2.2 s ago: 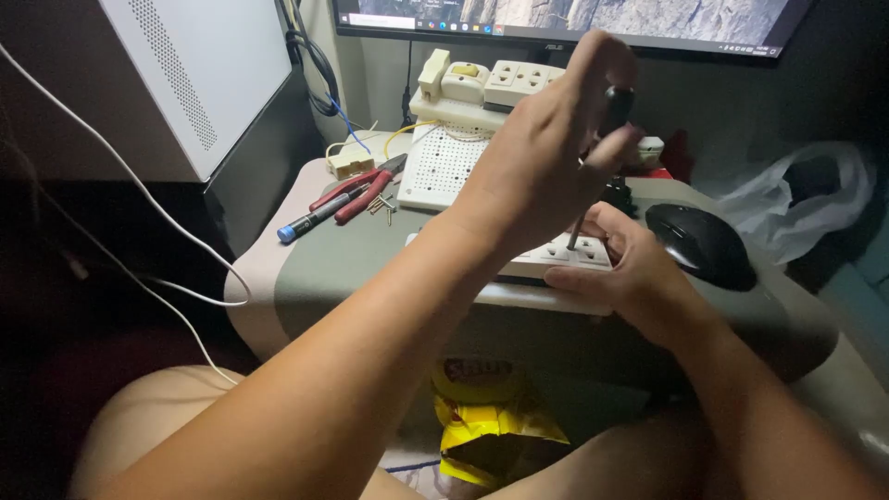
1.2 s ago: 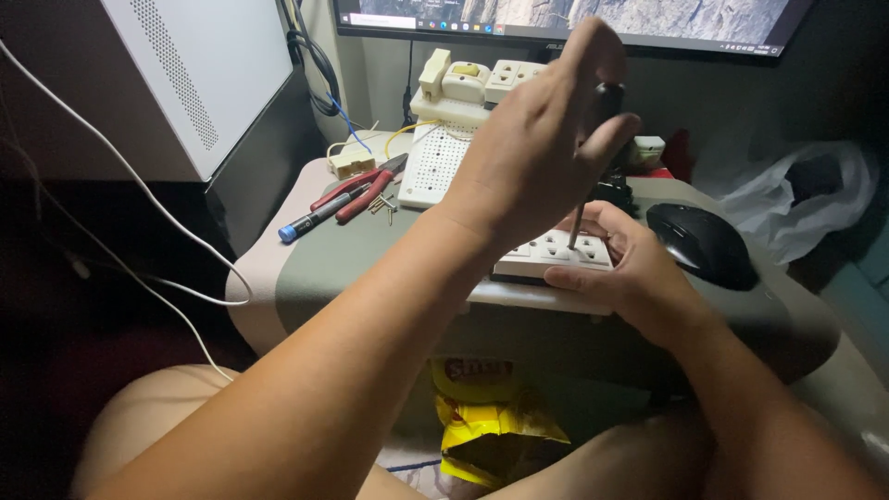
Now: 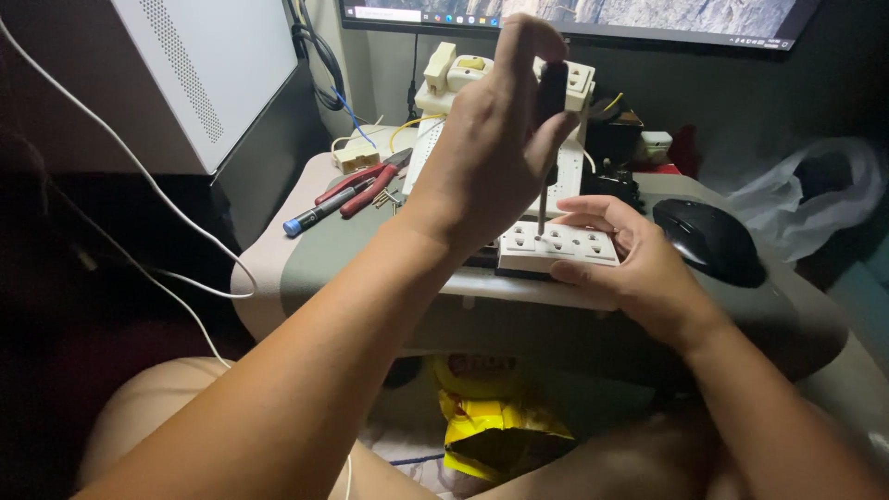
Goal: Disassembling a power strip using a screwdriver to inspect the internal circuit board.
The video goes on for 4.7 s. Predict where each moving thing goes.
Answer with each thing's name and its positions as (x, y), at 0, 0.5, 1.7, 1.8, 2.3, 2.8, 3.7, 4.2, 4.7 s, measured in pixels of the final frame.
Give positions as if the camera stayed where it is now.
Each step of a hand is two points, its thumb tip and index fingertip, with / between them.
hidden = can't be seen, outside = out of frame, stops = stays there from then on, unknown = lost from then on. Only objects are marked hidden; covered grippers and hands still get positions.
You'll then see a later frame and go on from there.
black-handled screwdriver: (549, 146) (558, 155) (557, 109) (530, 81) (363, 218) (265, 238) (290, 152) (442, 126) (486, 155)
white three-outlet socket cover: (557, 247) (556, 249) (555, 230) (552, 221) (450, 228) (329, 235) (321, 241) stops
left hand: (571, 122)/(556, 61) (579, 145)/(577, 79) (576, 66)/(556, 3) (522, 35)/(519, 7) (422, 274)/(407, 206) (326, 267)/(292, 239) (316, 149)/(310, 187) (443, 43)/(428, 18) (514, 106)/(497, 82)
right hand: (553, 269)/(559, 210) (552, 272)/(557, 211) (548, 257)/(558, 195) (547, 248)/(560, 185) (454, 268)/(450, 187) (487, 268)/(503, 199) (547, 287)/(545, 228) (504, 283)/(507, 237) (503, 286)/(516, 231)

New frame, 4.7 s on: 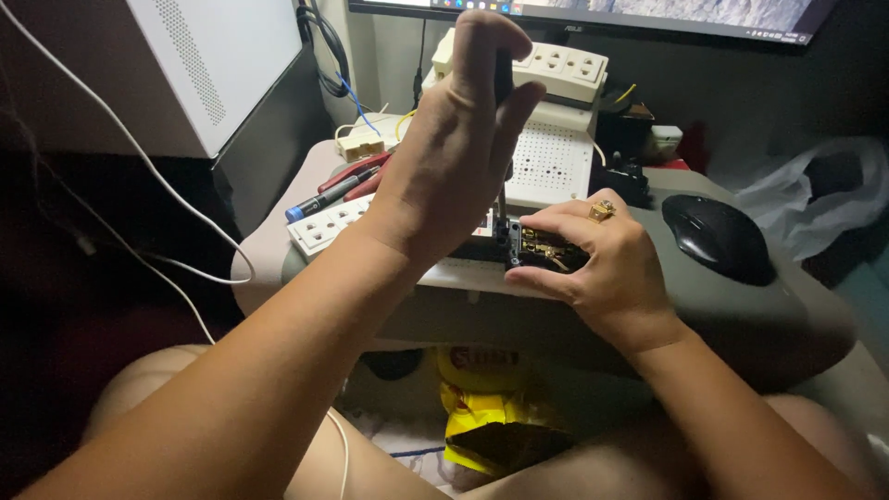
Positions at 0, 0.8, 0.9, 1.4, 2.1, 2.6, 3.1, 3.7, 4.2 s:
black-handled screwdriver: (503, 139) (516, 153) (519, 154) (518, 151) (530, 139) (525, 118) (511, 137) (531, 132) (523, 143)
left hand: (534, 88)/(517, 62) (534, 124)/(536, 67) (537, 122)/(538, 69) (539, 122)/(532, 71) (564, 135)/(543, 73) (567, 127)/(529, 77) (554, 120)/(512, 77) (538, 126)/(545, 76) (531, 124)/(538, 67)
right hand: (512, 277)/(526, 221) (496, 258)/(511, 213) (493, 250)/(503, 227) (490, 251)/(505, 234) (491, 251)/(505, 233) (492, 249)/(504, 234) (492, 249)/(509, 224) (492, 248)/(498, 230) (492, 249)/(501, 231)

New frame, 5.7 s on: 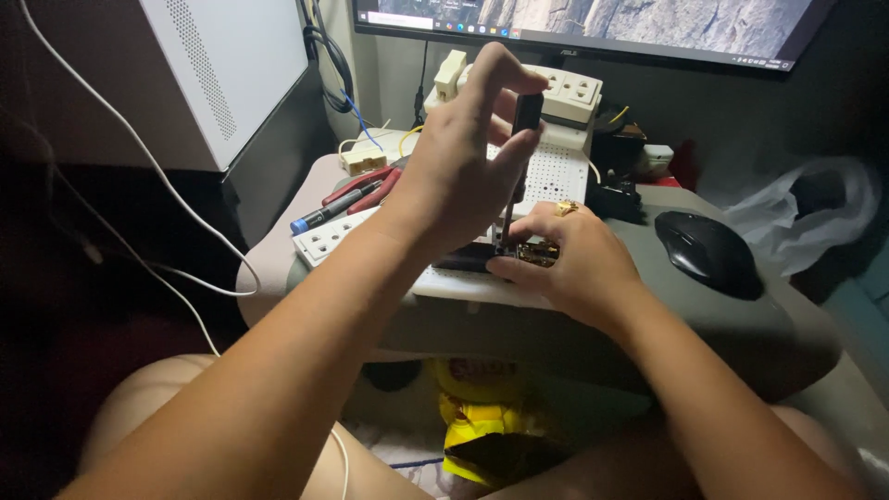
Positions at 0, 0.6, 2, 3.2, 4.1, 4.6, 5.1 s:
black-handled screwdriver: (520, 167) (530, 168) (514, 169) (523, 159) (438, 81) (363, 128) (401, 144)
small metal screw: hidden hidden hidden (503, 245) (499, 205) (427, 213) (422, 215)
left hand: (538, 133)/(534, 94) (548, 144)/(552, 95) (553, 145)/(524, 95) (534, 152)/(539, 89) (448, 27)/outside (357, 82)/(295, 44) (411, 108)/(363, 58)
right hand: (491, 265)/(504, 247) (491, 266)/(504, 246) (495, 266)/(509, 239) (499, 251)/(508, 255) (497, 203)/(504, 205) (425, 222)/(429, 216) (438, 262)/(440, 229)

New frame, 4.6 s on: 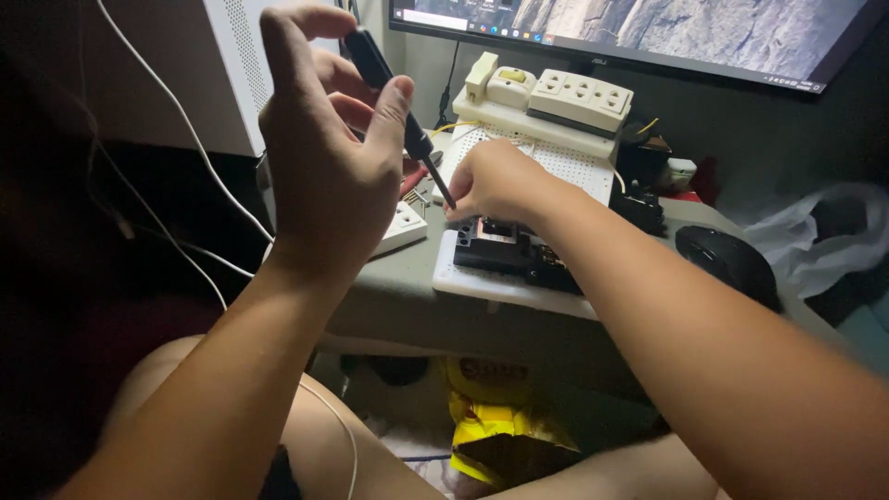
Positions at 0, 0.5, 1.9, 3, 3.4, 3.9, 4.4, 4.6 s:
black-handled screwdriver: (406, 122) (438, 140) (477, 160) (486, 159) (489, 161) (480, 160) (478, 158) (487, 162)
left hand: (403, 77)/(350, 36) (449, 106)/(411, 54) (492, 136)/(482, 90) (510, 145)/(496, 92) (507, 138)/(503, 94) (504, 141)/(488, 86) (505, 138)/(482, 84) (504, 135)/(499, 88)
right hand: (446, 220)/(450, 215) (461, 260)/(462, 227) (472, 263)/(470, 229) (471, 264)/(473, 228) (472, 263)/(473, 228) (470, 264)/(472, 228) (471, 263)/(471, 229) (467, 265)/(461, 222)

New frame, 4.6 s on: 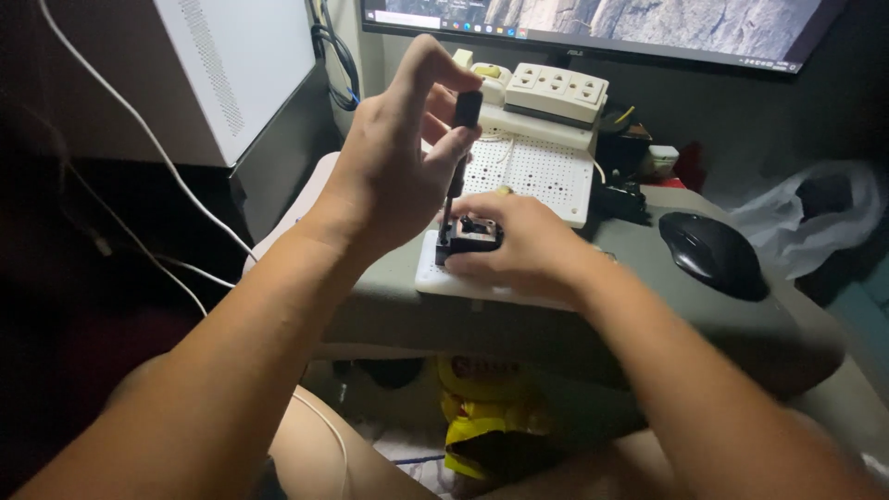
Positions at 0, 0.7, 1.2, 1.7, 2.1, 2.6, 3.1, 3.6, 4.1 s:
black-handled screwdriver: (457, 162) (446, 161) (457, 161) (446, 160) (458, 158) (452, 158) (428, 156) (394, 165) (380, 192)
left hand: (474, 135)/(463, 89) (468, 129)/(445, 91) (472, 133)/(468, 88) (470, 142)/(447, 88) (462, 129)/(466, 86) (458, 137)/(453, 82) (439, 124)/(403, 83) (399, 126)/(341, 86) (376, 144)/(336, 107)
right hand: (448, 267)/(442, 223) (444, 265)/(442, 248) (439, 266)/(441, 247) (439, 266)/(441, 248) (442, 266)/(443, 248) (439, 268)/(433, 234) (434, 266)/(438, 236) (429, 271)/(442, 239) (448, 272)/(437, 236)

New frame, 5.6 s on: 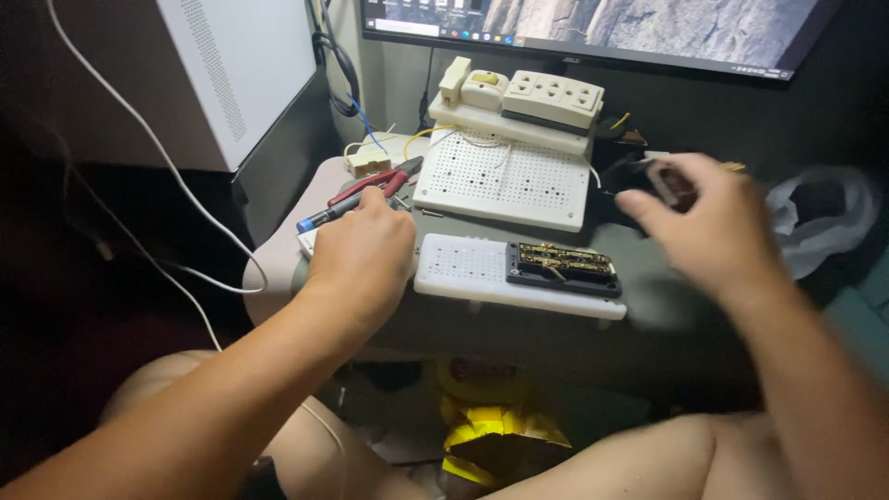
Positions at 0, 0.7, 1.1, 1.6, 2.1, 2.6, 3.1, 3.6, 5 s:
black-handled screwdriver: (400, 204) (411, 167) (455, 171) (525, 178) (523, 186) (538, 191) (532, 182) (545, 170) (544, 193)
left hand: (387, 239)/(393, 242) (433, 207)/(423, 215) (416, 190)/(450, 159) (554, 154)/(539, 116) (544, 149)/(538, 115) (563, 170)/(557, 123) (564, 173)/(538, 124) (570, 175)/(554, 134) (564, 174)/(562, 127)
right hand: (624, 199)/(653, 167) (656, 205)/(653, 176) (659, 158)/(663, 155) (544, 286)/(543, 242) stops

